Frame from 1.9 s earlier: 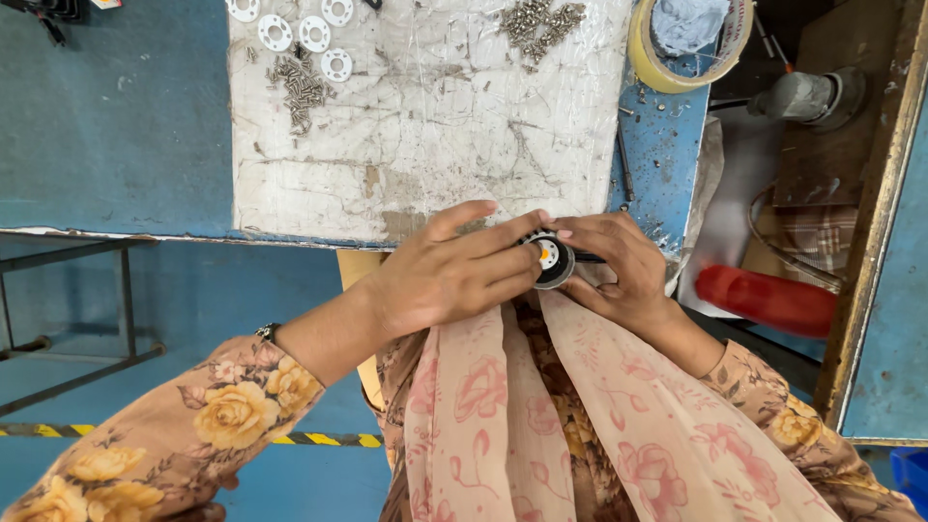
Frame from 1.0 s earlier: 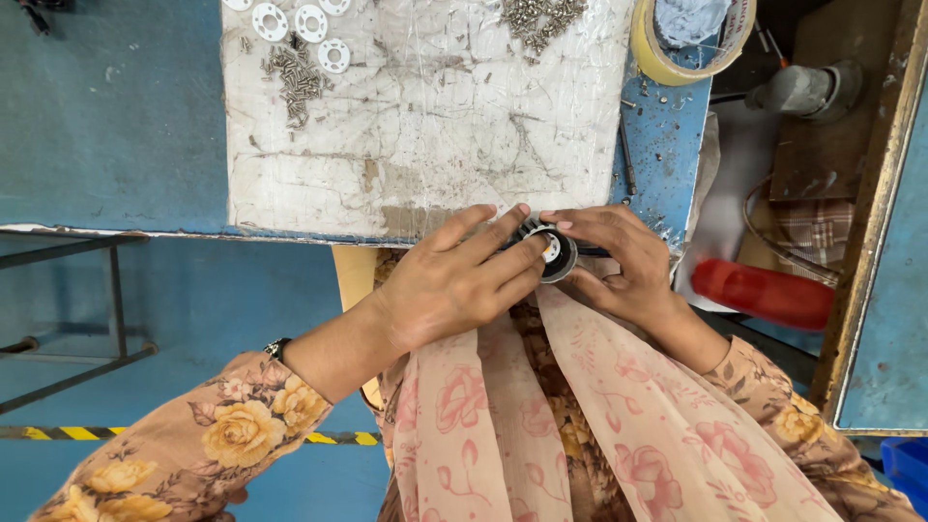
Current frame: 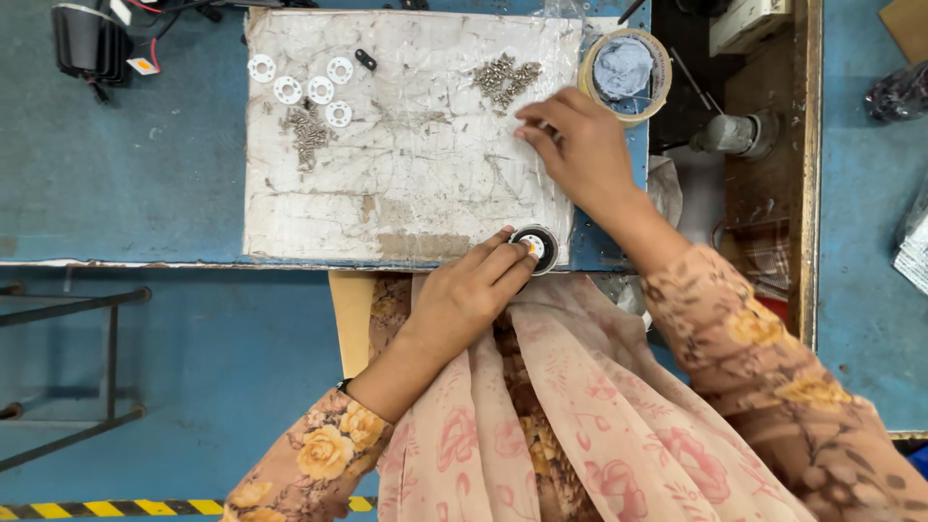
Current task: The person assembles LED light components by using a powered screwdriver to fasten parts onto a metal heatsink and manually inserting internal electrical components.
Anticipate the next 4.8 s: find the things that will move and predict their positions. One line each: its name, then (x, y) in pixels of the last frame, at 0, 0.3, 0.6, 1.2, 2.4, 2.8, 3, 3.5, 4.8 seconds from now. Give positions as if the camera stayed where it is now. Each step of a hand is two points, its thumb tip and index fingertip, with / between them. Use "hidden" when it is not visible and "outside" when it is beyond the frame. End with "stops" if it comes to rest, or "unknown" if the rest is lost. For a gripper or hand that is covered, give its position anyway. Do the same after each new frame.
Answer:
green powered screwdriver: (634, 7) (634, 7) (634, 7) (634, 7) outside outside outside outside outside
small silver screw: hidden hidden (521, 121) (588, 111) (594, 27) (587, 41) (592, 46) (599, 53) (598, 32)
right hand: (528, 130)/(526, 120) (506, 118)/(506, 109) (521, 130)/(526, 118) (589, 108)/(588, 98) (596, 32)/(604, 13) (587, 46)/(596, 29) (592, 50)/(601, 37) (601, 52)/(612, 36) outside

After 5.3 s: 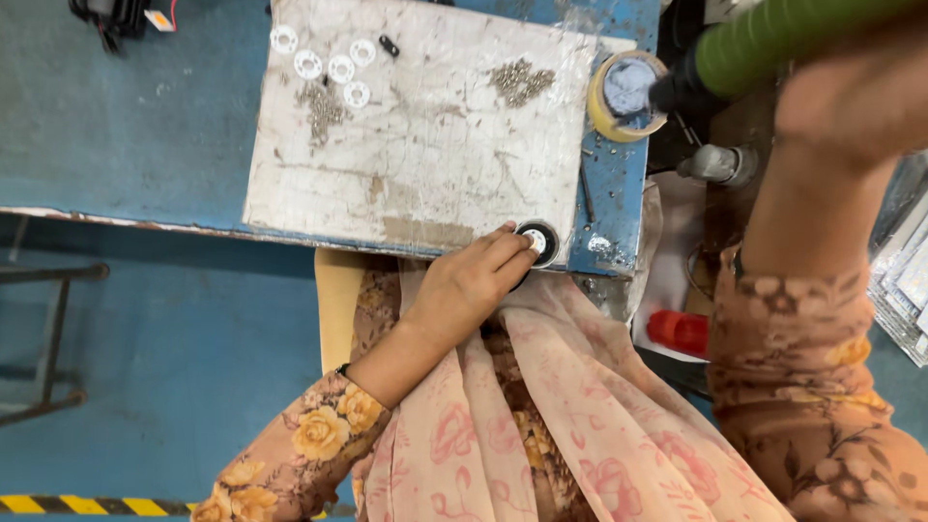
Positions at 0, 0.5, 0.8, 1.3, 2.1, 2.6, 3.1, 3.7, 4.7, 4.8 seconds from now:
green powered screwdriver: (730, 88) (729, 241) (716, 238) (715, 238) (731, 234) (727, 228) (733, 229) (740, 227) (734, 224) (734, 221)
small silver screw: (589, 140) (546, 245) (541, 244) hidden hidden hidden hidden hidden hidden hidden

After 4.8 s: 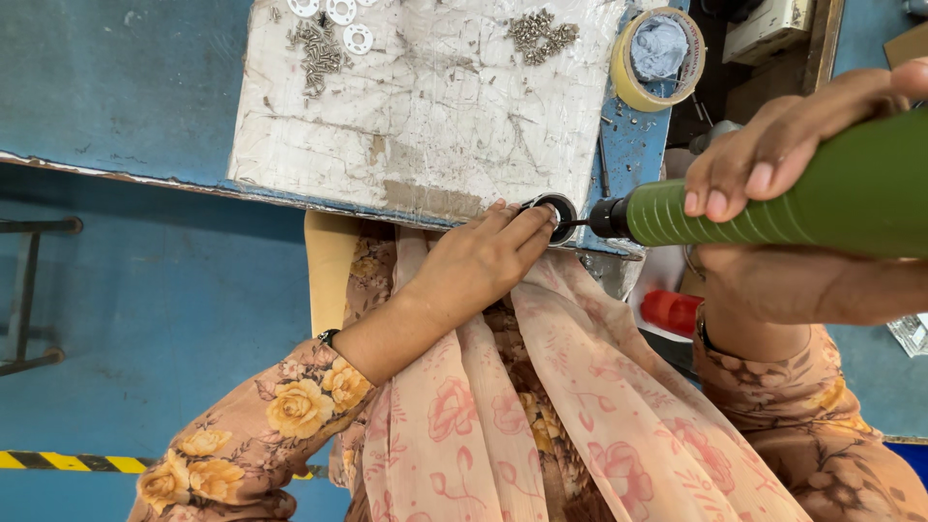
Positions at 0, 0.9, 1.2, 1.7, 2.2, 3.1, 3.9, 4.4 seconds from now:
green powered screwdriver: (776, 200) (771, 199) (776, 166) (771, 152) (765, 156) (780, 207) (818, 204) (811, 135)
left hand: (522, 251)/(540, 222) (522, 251)/(539, 227) (526, 252)/(538, 231) (524, 257)/(540, 236) (525, 257)/(543, 232) (524, 256)/(545, 233) (547, 265)/(546, 194) (547, 261)/(549, 197)
right hand: outside/(880, 77) outside/(838, 116) outside/(851, 65) outside/(735, 79) outside/(728, 61) (882, 201)/(811, 169) outside/(862, 161) (869, 190)/(889, 112)

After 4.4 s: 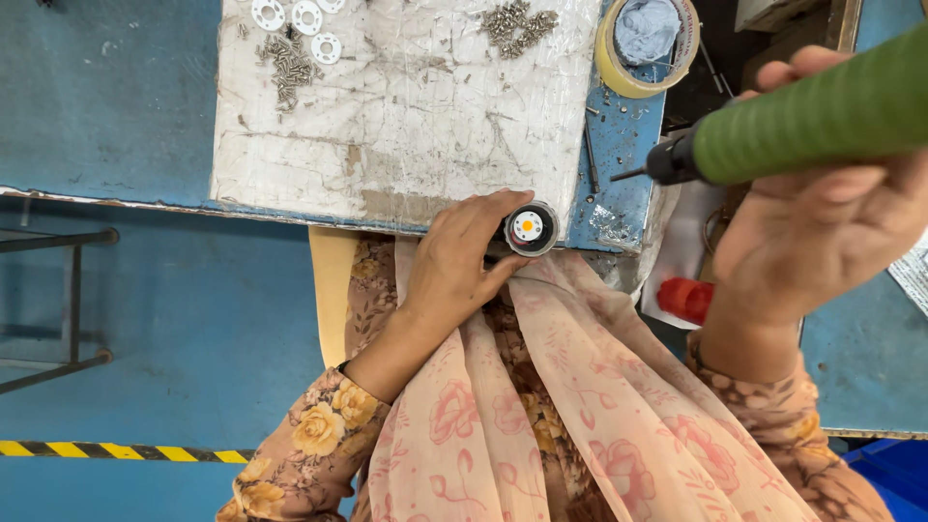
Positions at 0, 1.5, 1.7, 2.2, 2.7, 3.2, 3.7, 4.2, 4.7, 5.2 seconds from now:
black round LED heatsink housing: (529, 229) (528, 236) (529, 236) (532, 231) (530, 234) (528, 233) (530, 238) (542, 243) stops
green powered screwdriver: (805, 123) hidden (654, 12) (654, 12) hidden hidden hidden hidden hidden hidden
left hand: (528, 260)/(525, 196) (515, 259)/(528, 199) (513, 260)/(528, 199) (509, 262)/(517, 176) (449, 136)/(446, 118) (494, 84)/(489, 80) (512, 219)/(515, 215) (533, 229)/(529, 222) stops
right hand: (847, 195)/(881, 102) (528, 266)/(528, 237) (527, 266)/(529, 238) (539, 264)/(532, 236) (532, 266)/(529, 242) (530, 266)/(528, 242) (534, 268)/(532, 244) (543, 266)/(540, 237) stops

